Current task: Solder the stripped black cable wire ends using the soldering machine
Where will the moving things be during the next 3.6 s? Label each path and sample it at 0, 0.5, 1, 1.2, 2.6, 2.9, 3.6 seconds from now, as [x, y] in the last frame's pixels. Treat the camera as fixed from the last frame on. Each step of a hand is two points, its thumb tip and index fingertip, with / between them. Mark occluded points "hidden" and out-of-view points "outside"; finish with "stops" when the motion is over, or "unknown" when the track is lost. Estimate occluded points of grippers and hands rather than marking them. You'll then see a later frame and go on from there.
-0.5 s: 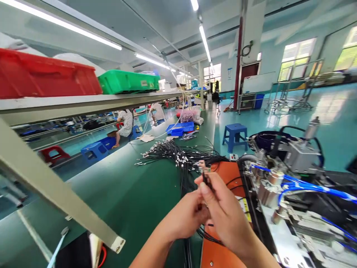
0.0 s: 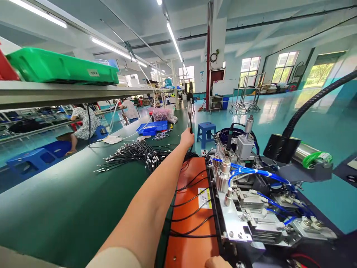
small bunch of black cables with metal terminals: [190, 128] [159, 170] hidden hidden hidden hidden hidden
long bundle of black cables: [136, 231] [136, 231] [136, 231] [136, 231] [145, 261] stops
left hand: [199, 135]/[196, 133] [169, 159]/[167, 156] [155, 231]/[155, 226] [154, 233]/[154, 223] [159, 233]/[150, 234] [156, 222]/[148, 232] unknown

